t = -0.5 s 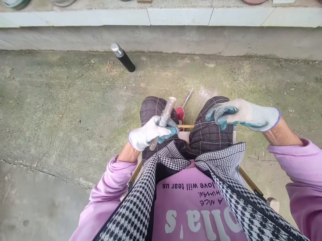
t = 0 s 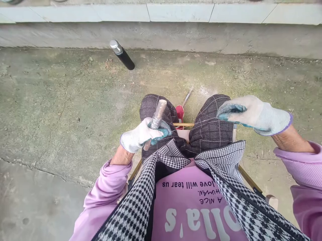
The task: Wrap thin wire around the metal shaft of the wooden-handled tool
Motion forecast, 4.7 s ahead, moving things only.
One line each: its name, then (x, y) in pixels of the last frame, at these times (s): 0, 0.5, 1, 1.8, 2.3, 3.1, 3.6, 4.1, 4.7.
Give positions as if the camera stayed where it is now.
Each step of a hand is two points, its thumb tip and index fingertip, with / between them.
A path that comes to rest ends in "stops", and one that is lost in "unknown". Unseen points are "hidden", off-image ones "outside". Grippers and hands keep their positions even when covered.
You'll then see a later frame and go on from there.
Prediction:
wooden stick with wire coil: (155, 123) (152, 124) (144, 123) (146, 125) (141, 115) (182, 122) (172, 116) (171, 118) (171, 122)
thin wire strand: (194, 123) (190, 107) (191, 125) (194, 107) (190, 118) (208, 124) (200, 121) (193, 124) (194, 130)
left hand: (166, 136)/(167, 134) (164, 138)/(164, 134) (158, 135)/(156, 134) (161, 134)/(160, 129) (160, 123)/(159, 118) (196, 133)/(193, 132) (190, 126)/(186, 126) (191, 129)/(187, 126) (193, 134)/(189, 131)
right hand: (217, 117)/(216, 117) (215, 117)/(207, 111) (217, 122)/(218, 122) (229, 108)/(230, 108) (227, 114)/(221, 113) (223, 114)/(219, 114) (219, 121)/(213, 113) (201, 127)/(194, 127) (200, 129)/(194, 131)

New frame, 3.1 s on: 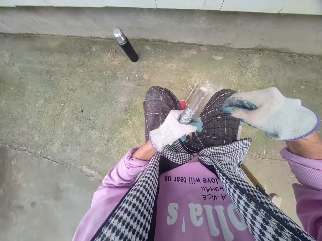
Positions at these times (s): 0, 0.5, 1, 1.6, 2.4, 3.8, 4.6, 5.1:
wooden stick with wire coil: (187, 116) (178, 109) (177, 110) (177, 115) (181, 122) (171, 115) (160, 108) (146, 82)
thin wire strand: (214, 119) (207, 115) (200, 118) (201, 124) (196, 129) (200, 118) (204, 104) (178, 99)
left hand: (201, 128)/(198, 126) (197, 120)/(191, 119) (198, 122)/(193, 120) (200, 128)/(195, 125) (196, 126)/(189, 121) (196, 122)/(189, 122) (179, 112)/(174, 112) (167, 78)/(162, 83)
right hand: (230, 109)/(226, 109) (229, 115)/(223, 107) (208, 122)/(201, 121) (207, 123)/(201, 125) unknown

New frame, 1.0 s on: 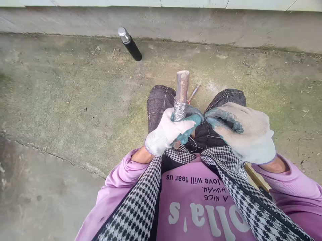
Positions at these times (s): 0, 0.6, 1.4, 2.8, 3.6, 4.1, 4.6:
wooden stick with wire coil: (180, 109) (181, 114) (184, 121) (175, 114) (163, 106) (150, 81) (146, 67)
thin wire strand: (204, 117) (205, 123) (200, 128) (203, 117) (208, 103) (181, 98) hidden
left hand: (202, 122)/(196, 119) (204, 127)/(198, 124) (199, 126)/(192, 121) (199, 121)/(192, 121) (183, 111)/(177, 111) (171, 77)/(165, 81) (166, 63)/(159, 75)

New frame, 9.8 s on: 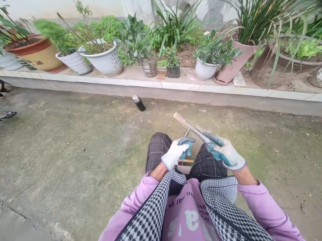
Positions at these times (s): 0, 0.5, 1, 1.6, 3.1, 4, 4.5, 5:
wooden stick with wire coil: (200, 134) (207, 128) (214, 134) (208, 139) (217, 132) (206, 134) (204, 155) (207, 160)
thin wire strand: hidden (200, 149) (202, 153) (195, 158) (197, 159) (201, 155) (199, 149) (194, 151)
left hand: (193, 145)/(194, 143) (191, 149)/(192, 146) (189, 152)/(192, 146) (189, 151)/(191, 146) (182, 138)/(187, 133) (193, 158)/(193, 160) (196, 150)/(194, 149) (187, 146)/(186, 147)
right hand: (205, 146)/(200, 136) (211, 141)/(209, 130) (215, 149)/(214, 137) (203, 159)/(207, 151) (214, 150)/(211, 141) (213, 144)/(209, 136) (214, 166)/(207, 157) (220, 165)/(213, 160)

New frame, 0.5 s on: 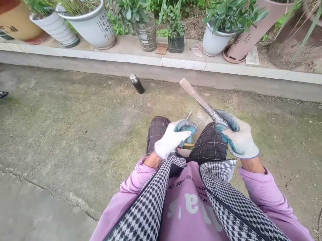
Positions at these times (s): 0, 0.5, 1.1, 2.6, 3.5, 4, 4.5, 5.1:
wooden stick with wire coil: (211, 112) (218, 118) (212, 124) (224, 116) (208, 119) (205, 140) (206, 144) (206, 143)
thin wire strand: (202, 134) (205, 138) (197, 143) (199, 144) (203, 139) (200, 134) (195, 135) (199, 134)
left hand: (193, 134)/(194, 131) (191, 136)/(194, 130) (192, 136)/(193, 131) (184, 122)/(189, 117) (194, 142)/(194, 144) (196, 135)/(195, 134) (188, 131)/(187, 131) (190, 133)/(190, 133)
right hand: (214, 126)/(213, 114) (218, 134)/(218, 122) (204, 144)/(210, 136) (218, 135)/(215, 126) (214, 129)/(210, 121) (215, 150)/(208, 141) (219, 149)/(212, 144) unknown

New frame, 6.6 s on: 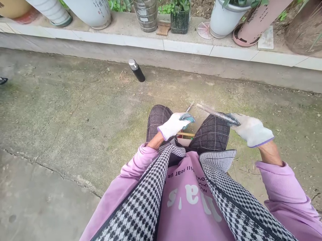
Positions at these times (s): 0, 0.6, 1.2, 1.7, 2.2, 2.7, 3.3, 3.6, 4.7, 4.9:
wooden stick with wire coil: (221, 116) (216, 104) (208, 133) (210, 129) (211, 106) (207, 137) (221, 114) (205, 142) hidden hidden
thin wire strand: (207, 123) (212, 122) (206, 124) (200, 125) (209, 122) (203, 130) (208, 119) (202, 129) (208, 122) (206, 124)
left hand: (191, 123)/(192, 124) (199, 127)/(200, 128) unknown
right hand: (230, 127)/(225, 121) (217, 120)/(214, 112) (217, 143)/(210, 132) (222, 135)/(215, 129) (213, 120)/(211, 112) (217, 147)/(209, 138) (227, 124)/(224, 117) (214, 151)/(207, 144) unknown

